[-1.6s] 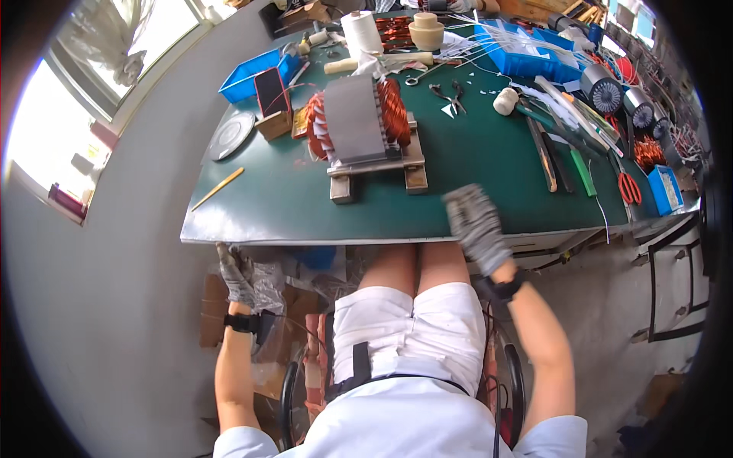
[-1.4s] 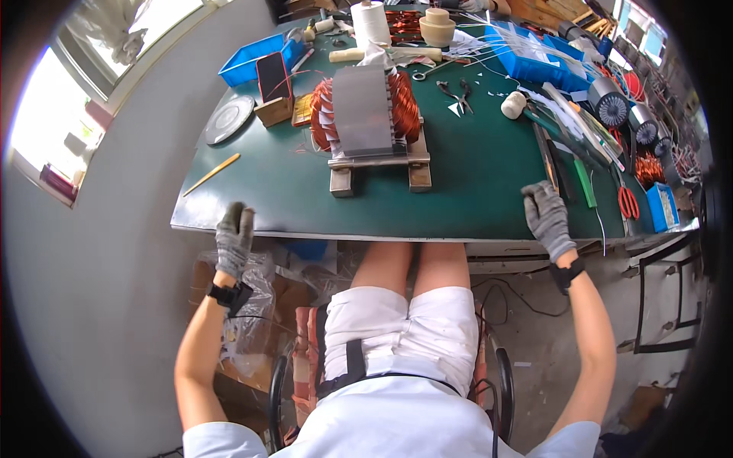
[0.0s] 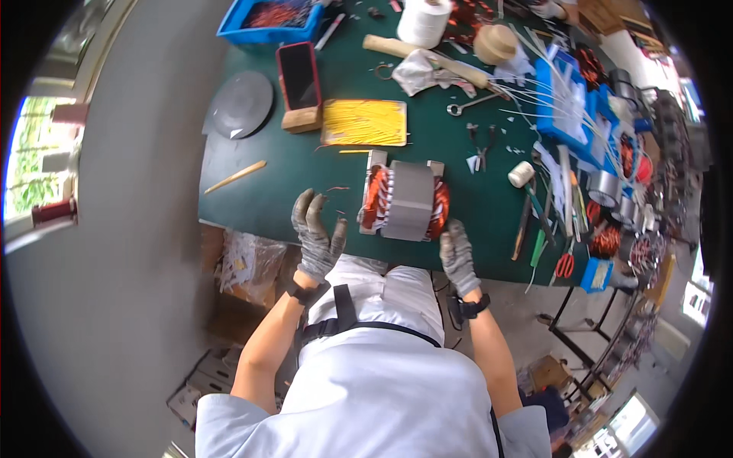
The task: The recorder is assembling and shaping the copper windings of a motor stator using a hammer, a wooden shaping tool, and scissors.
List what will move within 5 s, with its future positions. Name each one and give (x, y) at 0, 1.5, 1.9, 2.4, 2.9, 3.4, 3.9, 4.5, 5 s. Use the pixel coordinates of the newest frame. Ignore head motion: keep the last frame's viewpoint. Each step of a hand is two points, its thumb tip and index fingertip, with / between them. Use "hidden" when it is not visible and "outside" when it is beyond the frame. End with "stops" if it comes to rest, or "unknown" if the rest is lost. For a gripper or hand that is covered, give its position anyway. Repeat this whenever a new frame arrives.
motor stator with copper windings: (405, 200) (397, 208) (362, 199) (351, 195) stops
metal roller stand: (403, 187) (397, 192) (368, 187) stops
round gray metal disc: (242, 104) (242, 104) (242, 104) (242, 104) (242, 104) (237, 100) (232, 113) (172, 149) (421, 239)
left hand: (337, 218)/(323, 196) (370, 224)/(362, 209) (336, 218)/(333, 210) (323, 190)/(318, 186) (126, 225)/(131, 233) (258, 133)/(257, 108) (207, 115)/(208, 115) (143, 159)/(149, 157) (357, 263)/(349, 236)
right hand: (444, 236)/(447, 223) (409, 237)/(412, 220) (382, 230)/(385, 211) (473, 211)/(478, 192) (522, 210)/(521, 203) (551, 303)/(550, 301) (483, 383)/(480, 379) (494, 314)/(500, 307) (478, 157)/(477, 149)

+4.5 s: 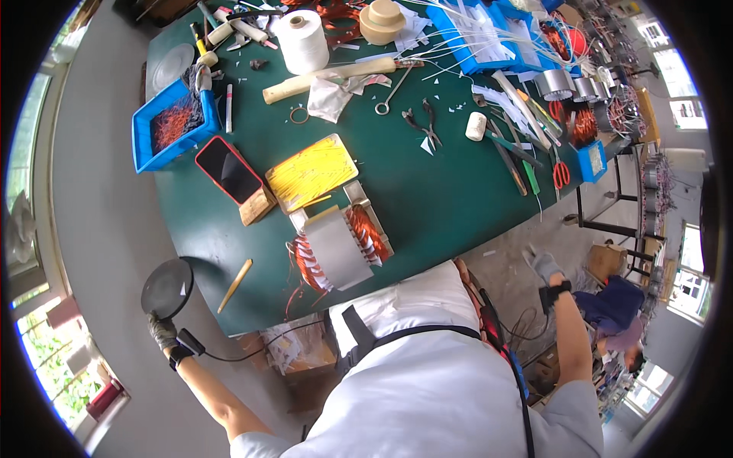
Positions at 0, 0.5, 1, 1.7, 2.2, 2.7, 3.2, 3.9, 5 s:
motor stator with copper windings: (339, 247) (339, 247) (339, 247) (339, 247) (369, 225) (432, 185) (448, 188) (445, 191) (451, 195)
round gray metal disc: (167, 289) (416, 261) (443, 192) (433, 186) stops
black-handled pliers: (425, 126) (423, 112) (434, 99) stops
left hand: (150, 311)/(153, 306) (378, 311)/(358, 293) (429, 228)/(423, 218) (283, 260)/(280, 250) (340, 218)/(346, 226) (450, 219)/(447, 196) (448, 222)/(413, 208) (427, 182)/(424, 160) (457, 204)/(453, 181)
right hand: (525, 257)/(527, 248) (428, 134)/(422, 127) (467, 188)/(458, 180) (429, 206)/(418, 196) (399, 234)/(387, 220) (463, 205)/(458, 200) (491, 178)/(484, 155) (461, 178)/(457, 148) (492, 79)/(486, 77)

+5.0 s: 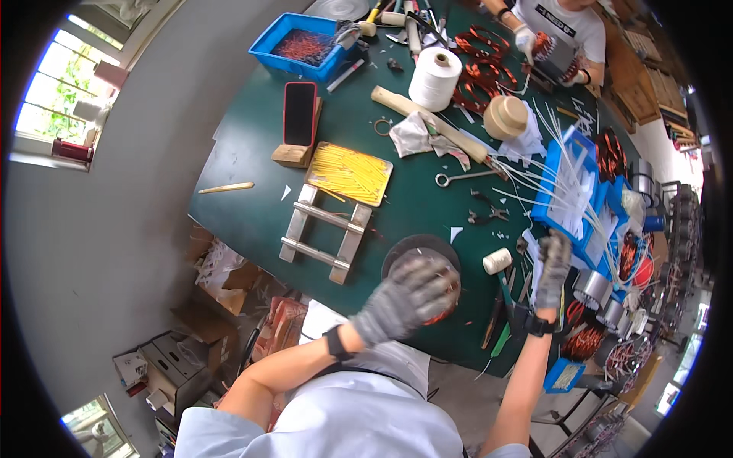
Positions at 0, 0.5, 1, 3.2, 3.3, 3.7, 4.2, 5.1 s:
motor stator with copper windings: (424, 286) (434, 292) (433, 276) (446, 282) (441, 279) (442, 279) (434, 282) (431, 281)
long wooden shaping tool: (432, 121) (437, 126) (559, 235) (598, 355) (482, 273) (488, 267) (502, 234) (598, 248)
left hand: (422, 297)/(435, 278) (459, 290)/(470, 272) (418, 279)/(404, 247) (436, 275)/(423, 238) (430, 267)/(422, 231) (426, 275)/(418, 242) (415, 277)/(386, 245) (420, 287)/(387, 259)
right hand: (549, 241)/(546, 235) (471, 167)/(478, 142) (554, 288)/(573, 264) (548, 327)/(562, 321) (481, 320)/(500, 305) (486, 316)/(503, 306) (523, 298)/(538, 280) (539, 315)/(553, 299)

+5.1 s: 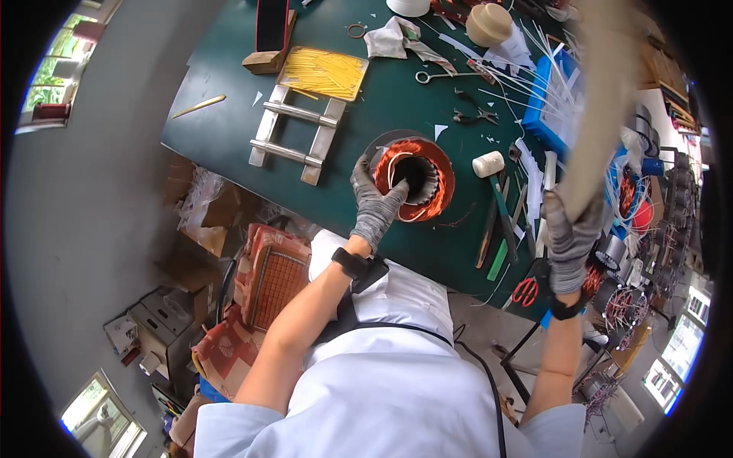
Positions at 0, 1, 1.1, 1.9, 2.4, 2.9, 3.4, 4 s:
long wooden shaping tool: (600, 109) (457, 99) (434, 110) stops
white-headed mallet with green handle: (500, 204) (500, 204) (500, 204) (500, 204) (512, 198) (474, 172) (602, 109) (462, 210)
left hand: (401, 186)/(362, 155) (420, 170)/(435, 146) (421, 162)/(430, 149) (412, 135)/(422, 130) (406, 163)/(432, 133) (399, 182)/(401, 169) (401, 183)/(403, 173) (401, 169)/(406, 164)
right hand: (544, 195)/(558, 181) (462, 138)/(474, 131) (467, 153)/(477, 145) (456, 254)/(458, 256) (510, 237)/(518, 227) (529, 230)/(527, 213) (606, 172)/(596, 193) (531, 255)/(526, 234)

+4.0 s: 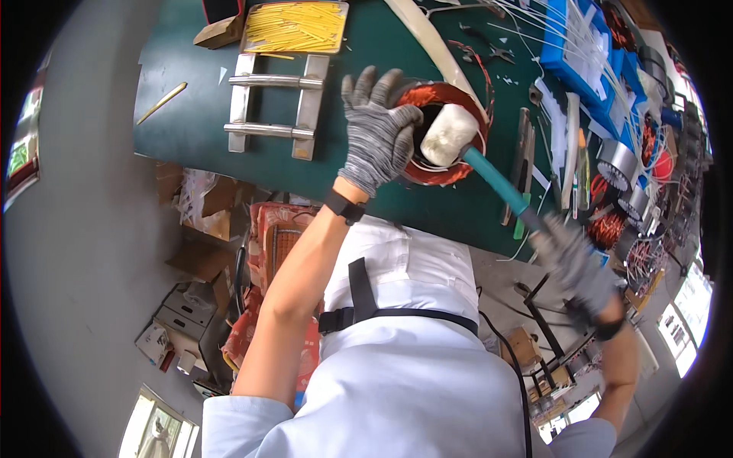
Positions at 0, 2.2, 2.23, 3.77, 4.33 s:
motor stator with copper windings: (436, 133) (445, 134) (444, 132) (445, 135) (454, 139)
white-headed mallet with green handle: (493, 179) hidden hidden hidden (499, 194)
left hand: (410, 129)/(415, 122) (414, 140)/(420, 139) (418, 138)/(423, 135) (421, 133)/(424, 125) (429, 127)/(436, 121)
right hand: (567, 224)/(559, 196) (612, 225)/(597, 207) (602, 226)/(594, 206) (595, 217)/(590, 183) (554, 253)/(558, 230)

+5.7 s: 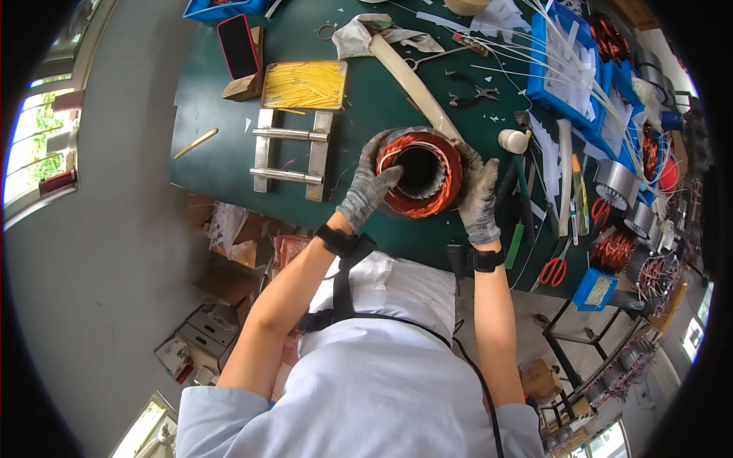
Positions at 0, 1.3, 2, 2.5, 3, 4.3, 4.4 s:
motor stator with copper windings: (418, 172) (411, 174) (408, 173) (408, 178) (408, 175) (403, 177) (401, 176)
long wooden shaping tool: (418, 92) (418, 92) (418, 92) (416, 90) (488, 170) (505, 188) (503, 193)
left hand: (401, 162)/(391, 130) (363, 160)/(371, 152) (422, 168)/(417, 157) (415, 194)/(416, 175) (413, 201)/(414, 180) (417, 191)/(424, 168) (418, 189)/(424, 166)
right hand: (494, 158)/(457, 143) (443, 189)/(436, 194) (465, 199)/(458, 181) (422, 118)/(430, 85) (490, 202)/(482, 190) (486, 200)/(474, 208) (493, 197)/(478, 207)

